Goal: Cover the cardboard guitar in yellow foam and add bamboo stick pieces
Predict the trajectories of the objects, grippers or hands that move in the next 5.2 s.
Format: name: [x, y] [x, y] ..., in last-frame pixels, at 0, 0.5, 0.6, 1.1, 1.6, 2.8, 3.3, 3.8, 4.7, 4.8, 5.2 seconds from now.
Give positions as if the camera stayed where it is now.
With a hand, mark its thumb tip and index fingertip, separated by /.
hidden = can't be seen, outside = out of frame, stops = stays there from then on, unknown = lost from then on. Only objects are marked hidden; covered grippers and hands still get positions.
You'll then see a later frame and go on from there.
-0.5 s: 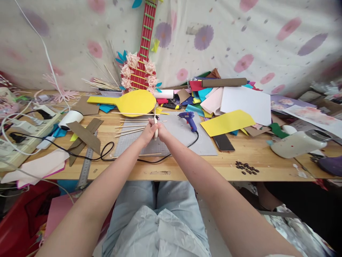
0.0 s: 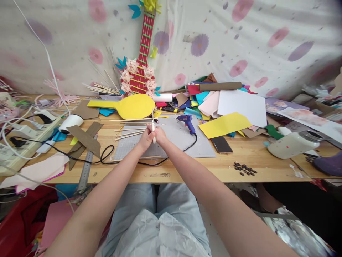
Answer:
white-handled scissors: [153, 127] [154, 127] [154, 127] [164, 138] [164, 140] [164, 140] [164, 140] [164, 140] [164, 138] [163, 137] [169, 127]
left hand: [158, 129]/[159, 128] [147, 121]/[146, 119] [147, 120]/[147, 121] [142, 125]/[142, 130] [149, 126]/[149, 130] [149, 125]/[146, 129] [147, 131]/[143, 133] [145, 130]/[145, 131] [147, 129]/[147, 129] [146, 130]/[146, 129] [146, 129]/[149, 126]

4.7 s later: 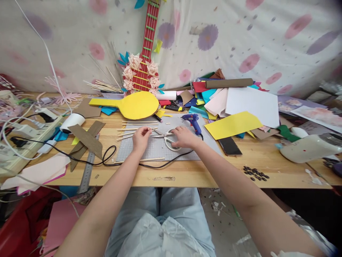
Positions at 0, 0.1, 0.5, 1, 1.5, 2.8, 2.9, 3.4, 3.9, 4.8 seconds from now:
white-handled scissors: [168, 138] [167, 138] [173, 128] [166, 134] [165, 135] [162, 135] stops
right hand: [172, 144]/[172, 134] [173, 143]/[172, 136] [174, 134]/[176, 127] [163, 140]/[167, 133] [161, 140]/[167, 135] [157, 140]/[162, 135] [157, 141]/[162, 135] [156, 138]/[164, 136] [154, 141]/[159, 134] [154, 139]/[161, 134]

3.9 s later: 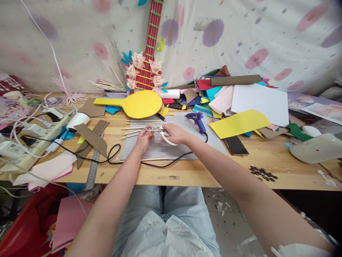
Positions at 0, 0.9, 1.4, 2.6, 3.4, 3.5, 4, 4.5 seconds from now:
white-handled scissors: [163, 133] [163, 134] [163, 134] [174, 125] [185, 126] stops
short bamboo piece: [153, 131] [152, 130] [152, 130] [152, 127] [172, 122] stops
left hand: [154, 127]/[151, 132] [153, 128]/[151, 132] [153, 128]/[150, 131] [152, 126]/[154, 127] [173, 124]/[171, 125] [173, 124]/[173, 124] [167, 119]/[166, 121] [148, 126]/[147, 129]
right hand: [158, 139]/[163, 132] [158, 138]/[165, 133] [158, 139]/[163, 133] [169, 128]/[175, 129] [182, 127]/[186, 129] [182, 127]/[186, 129] [182, 128]/[185, 130] [180, 129]/[185, 130]

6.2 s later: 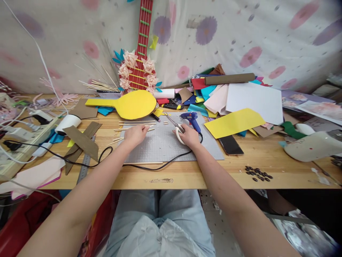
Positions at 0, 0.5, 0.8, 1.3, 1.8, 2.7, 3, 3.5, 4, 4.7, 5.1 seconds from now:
white-handled scissors: [177, 128] [177, 128] [178, 129] [177, 130] [162, 136] [155, 136] [151, 131] [149, 131] [145, 132] [148, 131] [149, 130]
long bamboo stick: [130, 136] [130, 142] [130, 140] [131, 140] [131, 139] [130, 139] [129, 135] [127, 136] [123, 139] [127, 137] [127, 137]
left hand: [148, 127]/[145, 132] [147, 132]/[144, 135] [145, 130]/[144, 132] [147, 131]/[145, 131] [147, 129]/[148, 127] [145, 128]/[146, 128] [143, 124]/[144, 127] [140, 124]/[141, 124] [136, 128]/[138, 128] [140, 126]/[142, 125] [141, 127]/[144, 126]
right hand: [174, 130]/[179, 131] [174, 131]/[179, 131] [174, 131]/[180, 131] [173, 132]/[179, 132] [158, 138]/[164, 135] [149, 138]/[156, 138] [147, 133]/[154, 134] [149, 134]/[153, 134] [143, 136]/[148, 134] [147, 134]/[151, 132] [148, 134]/[151, 132]

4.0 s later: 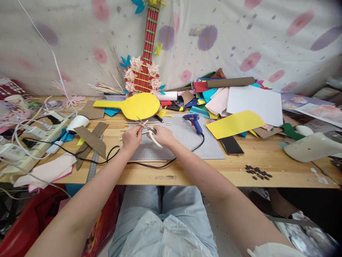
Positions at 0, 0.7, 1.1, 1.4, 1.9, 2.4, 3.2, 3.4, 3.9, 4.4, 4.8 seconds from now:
white-handled scissors: [150, 132] [153, 131] [154, 130] [153, 131] [155, 131] [156, 131] [156, 131] [158, 133] [157, 132] [161, 135] [160, 134]
long bamboo stick: [130, 138] [133, 136] [133, 136] [133, 135] [134, 135] stops
left hand: [142, 128]/[144, 128] [145, 126]/[148, 125] [147, 127]/[149, 126] [146, 126]/[148, 127] [148, 127]/[150, 131] [148, 126]/[151, 128] [150, 125]/[153, 129] [152, 126]/[153, 130] [153, 124]/[153, 129] [153, 129]/[152, 132] [152, 128]/[151, 130]
right hand: [148, 135]/[152, 133] [152, 134]/[155, 132] [153, 133]/[155, 132] [153, 133]/[156, 132] [154, 134]/[156, 131] [156, 135]/[158, 132] [156, 135]/[159, 134] [158, 134]/[160, 134] [156, 134]/[161, 135] [157, 138]/[162, 138] [153, 136]/[161, 137]

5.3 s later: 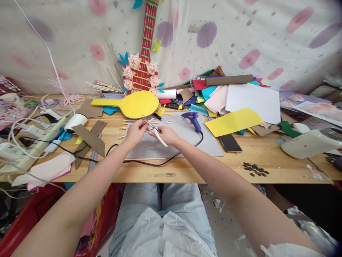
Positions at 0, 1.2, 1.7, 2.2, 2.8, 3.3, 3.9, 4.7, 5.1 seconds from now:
white-handled scissors: [155, 131] hidden [157, 124] [155, 125] [157, 130] [157, 127] [157, 130] [158, 132] [159, 134]
long bamboo stick: [133, 132] hidden [134, 113] [135, 121] [134, 135] stops

